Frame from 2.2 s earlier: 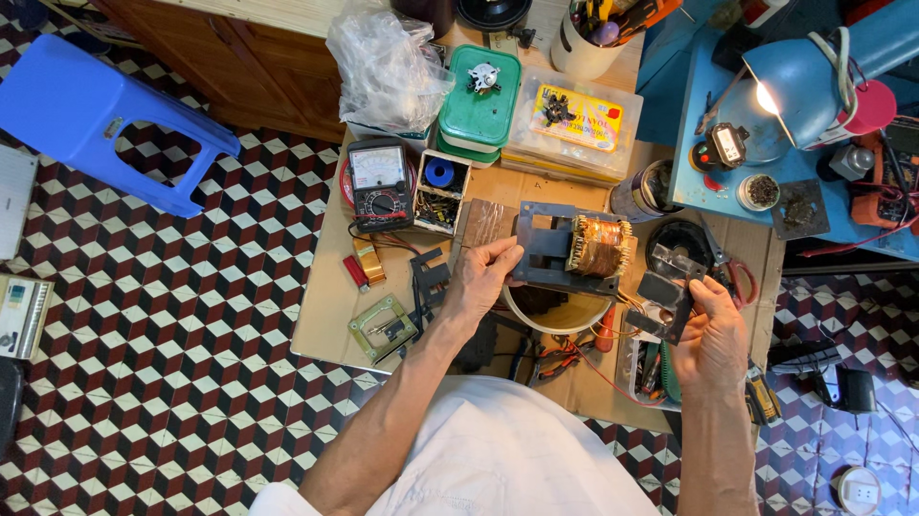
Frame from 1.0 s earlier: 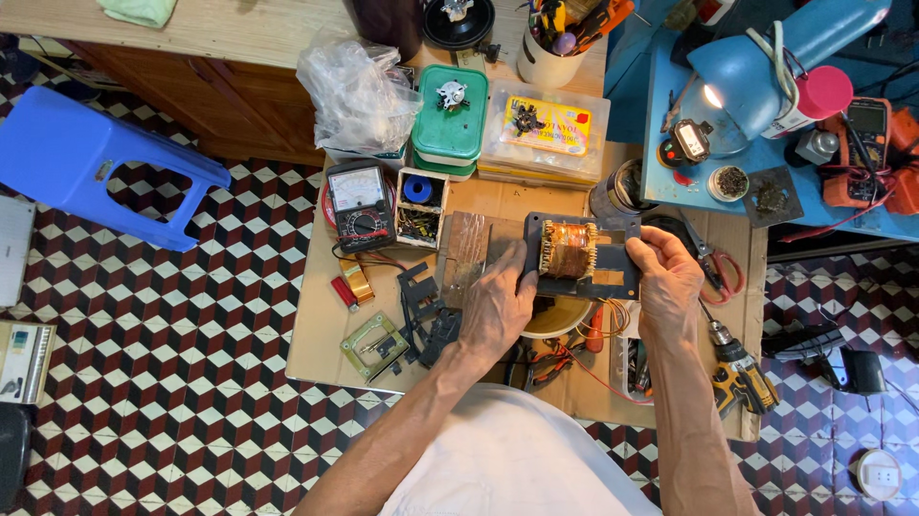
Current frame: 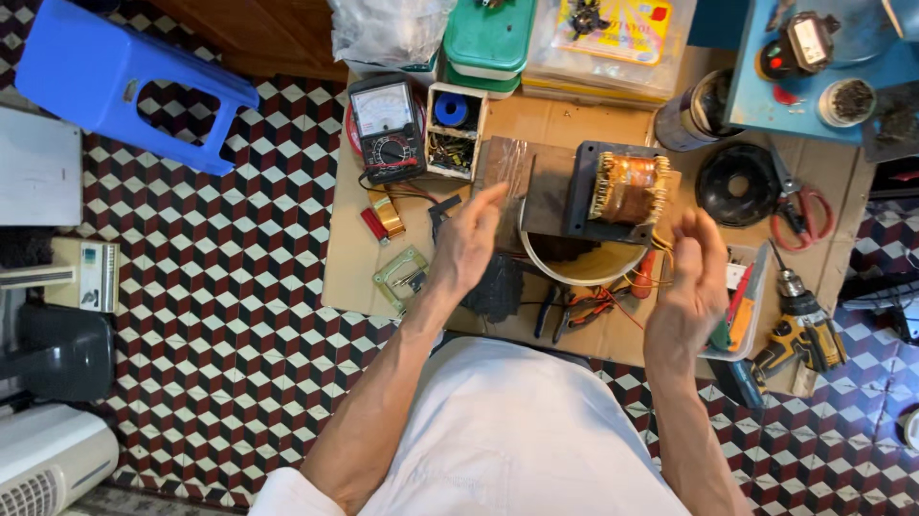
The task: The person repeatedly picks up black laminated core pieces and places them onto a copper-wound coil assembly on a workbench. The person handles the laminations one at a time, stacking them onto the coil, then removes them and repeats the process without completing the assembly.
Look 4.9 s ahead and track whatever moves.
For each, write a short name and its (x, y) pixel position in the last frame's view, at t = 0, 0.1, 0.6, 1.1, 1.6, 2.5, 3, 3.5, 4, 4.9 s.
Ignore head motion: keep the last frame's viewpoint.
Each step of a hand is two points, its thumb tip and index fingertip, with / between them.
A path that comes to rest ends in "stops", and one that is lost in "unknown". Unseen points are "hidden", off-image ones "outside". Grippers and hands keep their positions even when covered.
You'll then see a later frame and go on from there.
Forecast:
black E-shaped lamination: hidden hidden hidden hidden (530, 302) (542, 336) (560, 330) (587, 340) (627, 350) (623, 309)
black E-shaped lamination: hidden hidden hidden hidden hidden (490, 284) (478, 257) (469, 200) (475, 188) (611, 309)
black E-shaped lamination: hidden hidden hidden hidden hidden hidden (486, 271) (504, 207) (488, 195) (488, 195)
left hand: (491, 218)/(497, 195) (462, 244)/(465, 235) (476, 285)/(462, 284) (475, 277)/(471, 280) (482, 269)/(471, 263) (479, 266)/(473, 266) (455, 236)/(455, 237) (472, 201)/(462, 181) (451, 203)/(458, 194) (590, 324)/(588, 315)
right hand: (683, 246)/(687, 217) (649, 292)/(640, 278) (498, 310)/(508, 286) (520, 299)/(520, 283) (542, 316)/(534, 328) (561, 346)/(546, 346) (578, 346)/(565, 342) (603, 356)/(590, 350) (650, 366)/(637, 354) (645, 336)/(632, 323)

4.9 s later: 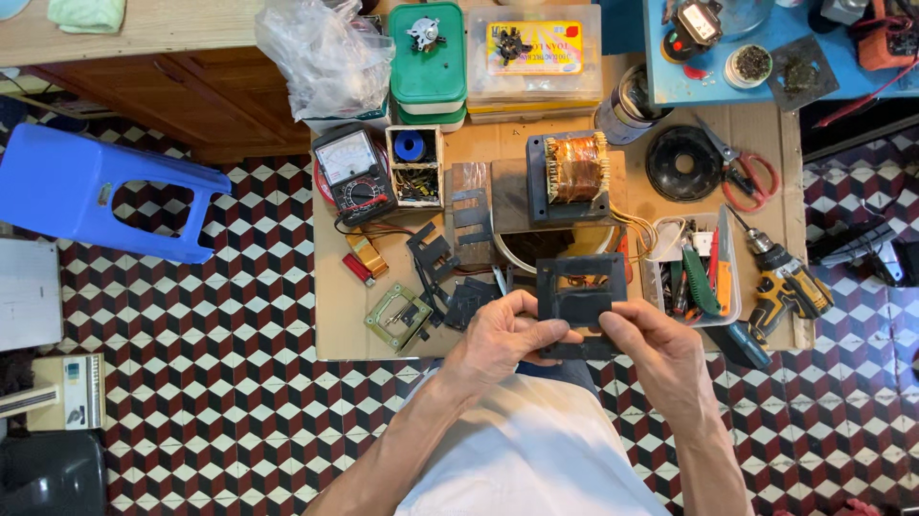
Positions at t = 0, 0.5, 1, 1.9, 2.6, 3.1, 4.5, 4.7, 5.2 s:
black E-shaped lamination: (589, 305) (612, 338) (607, 342) (636, 299) (663, 266) (655, 227) (607, 192) (603, 191) (625, 192)
black E-shaped lamination: (574, 305) (503, 225) (525, 220) (497, 219) (516, 206) (519, 203) (519, 190) hidden hidden
left hand: (559, 323)/(557, 317) (512, 237)/(485, 213) (544, 222)/(521, 207) (468, 223)/(472, 220) (488, 197)/(486, 196) (501, 195)/(499, 193) (518, 208)/(504, 174) (519, 212)/(504, 176) (514, 211)/(496, 186)
right hand: (614, 324)/(601, 316) (644, 344)/(631, 344) (635, 347)/(623, 348) (658, 308)/(652, 282) (687, 278)/(689, 245) (681, 240)/(697, 193) (632, 193)/(611, 186) (632, 193)/(617, 185) (648, 194)/(644, 183)

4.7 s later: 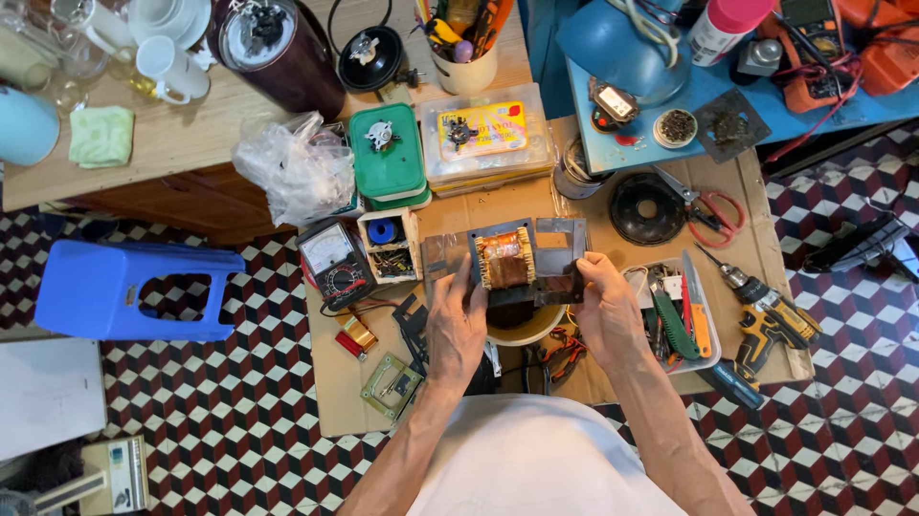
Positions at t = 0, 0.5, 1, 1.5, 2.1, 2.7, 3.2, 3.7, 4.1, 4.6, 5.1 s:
black E-shaped lamination: (560, 261) (583, 259) (619, 245) (632, 236) (553, 258) (521, 253) (513, 255) hidden hidden hidden hidden
left hand: (481, 288)/(466, 256) (478, 287)/(463, 262) (476, 284)/(464, 256) (470, 288)/(463, 263) (463, 294)/(454, 267) (469, 285)/(457, 258) (464, 279)/(456, 255) (474, 285)/(457, 250) (417, 381)/(410, 373) (448, 368)/(432, 358) (439, 346)/(436, 338)
right hand: (587, 262)/(573, 254) (604, 261)/(603, 247) (655, 256)/(646, 241) (667, 256)/(655, 235) (577, 250)/(565, 256) (538, 244)/(526, 236) (529, 257)/(529, 242) (533, 254)/(533, 246) (615, 351)/(612, 346) (575, 424)/(575, 415) (557, 421)/(556, 413)

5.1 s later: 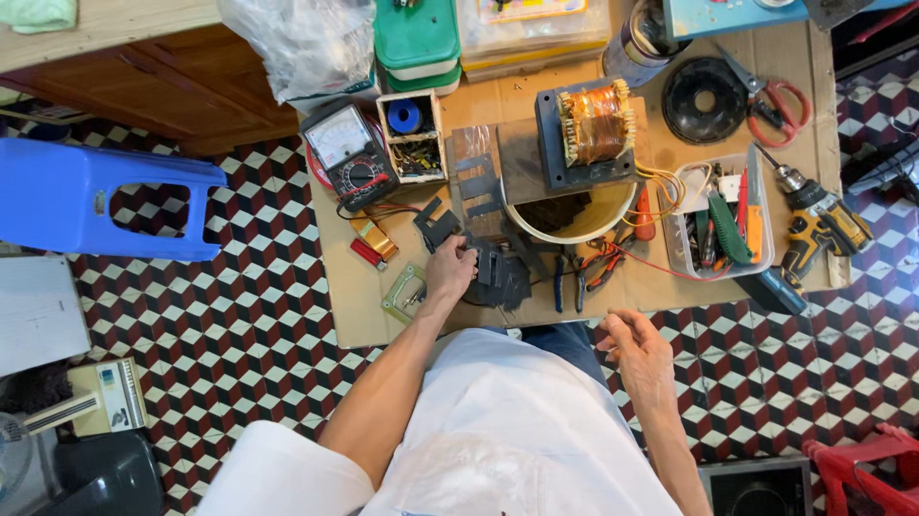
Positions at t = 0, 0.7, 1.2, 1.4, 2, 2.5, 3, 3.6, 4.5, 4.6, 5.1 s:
black E-shaped lamination: (485, 267) (560, 274) (623, 232) (642, 217) (689, 211) (728, 201) (778, 169) (783, 195) (745, 223) (736, 225) (723, 227)
black E-shaped lamination: (485, 267) (565, 280) (646, 233) (675, 213) (789, 177) (795, 173) (856, 178) (831, 221) (785, 262) (779, 260) (813, 205)
left hand: (474, 250)/(468, 244) (525, 203)/(555, 211) (602, 225)/(637, 254) (609, 211)/(644, 229) (691, 211)/(700, 201) (732, 221)/(723, 210) (751, 205)/(742, 190) (762, 227)/(780, 202) (710, 234)/(705, 206) (715, 236)/(710, 215) (693, 235)/(706, 227)
right hand: (613, 319)/(607, 312) (585, 262)/(581, 256) (676, 224)/(667, 215) (710, 199)/(699, 194) (813, 160)/(791, 147) (786, 162)/(774, 151) (855, 164)/(854, 140) (878, 179)/(858, 174) (776, 229)/(745, 230) (770, 230)/(742, 234) (836, 169)/(811, 175)

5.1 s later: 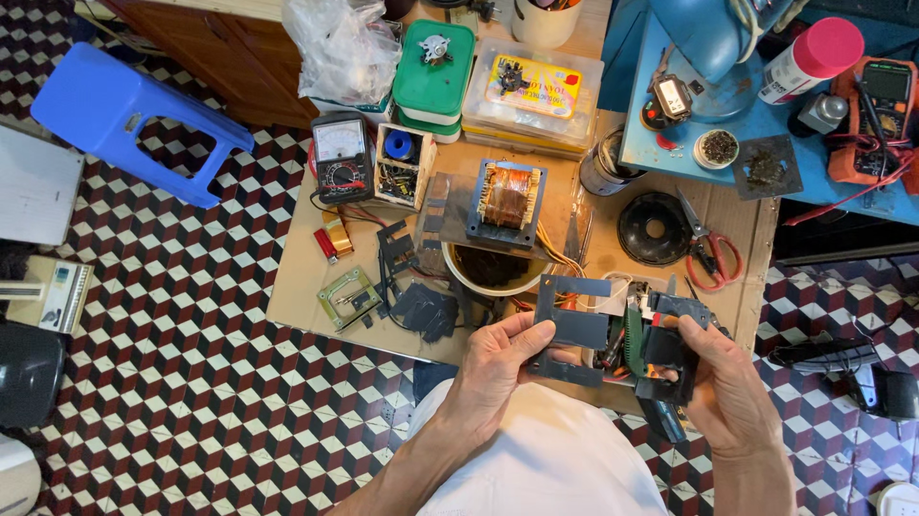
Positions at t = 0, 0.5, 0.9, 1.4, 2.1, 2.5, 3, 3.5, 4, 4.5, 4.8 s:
black E-shaped lamination: (573, 330) (407, 265) (418, 212) (426, 222) (381, 207) (345, 177) (409, 195) (456, 208) (471, 212) stops
black E-shaped lamination: (669, 350) (608, 330) (568, 338) (544, 350) (553, 338) (560, 342) (566, 346) (565, 348) (568, 352) (568, 352) (561, 349)
left hand: (546, 327)/(564, 326) (398, 276)/(412, 272) (408, 221)/(422, 218) (414, 225)/(435, 222) (375, 217)/(386, 210) (349, 190)/(359, 179) (398, 204)/(405, 189) (437, 209)/(445, 187) (460, 213)/(468, 197) (469, 216)/(473, 203) (472, 218)/(473, 195)
right hand: (691, 326)/(676, 325) (623, 304)/(612, 299) (591, 317)/(585, 312) (562, 328)/(565, 319) (570, 301)/(572, 298) (577, 310)/(579, 306) (583, 314)/(584, 311) (584, 315)/(586, 316) (586, 319)/(589, 319) (587, 321)/(591, 321) (580, 315)/(586, 313)

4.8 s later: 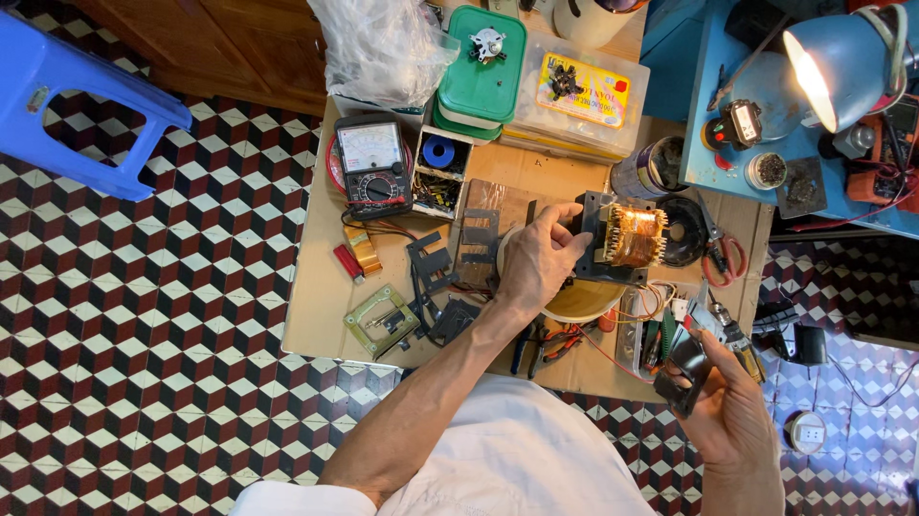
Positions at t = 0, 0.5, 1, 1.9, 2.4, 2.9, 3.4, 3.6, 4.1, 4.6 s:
black E-shaped lamination: (684, 368) (676, 358) (686, 342) (664, 353) (672, 382) (650, 379) (683, 324) (671, 296) (690, 277) (658, 253)
black E-shaped lamination: hidden hidden (683, 346) (648, 351) (482, 314) (503, 247) (510, 233) (522, 236) stops
left hand: (589, 239)/(579, 209) (586, 260)/(576, 208) (582, 300)/(598, 180) (641, 333)/(650, 340) (477, 306)/(491, 308) (499, 237)/(497, 227) (523, 236)/(490, 205) (544, 250)/(493, 200) (537, 243)/(504, 212) (552, 248)/(510, 220)
right hand: (710, 337)/(700, 328) (704, 336)/(697, 328) (699, 345)/(694, 319) (687, 357)/(684, 340) (693, 383)/(683, 376) (674, 383)/(671, 369) (709, 330)/(704, 318) (693, 304)/(690, 289) (697, 287)/(701, 267) (678, 262)/(709, 216)

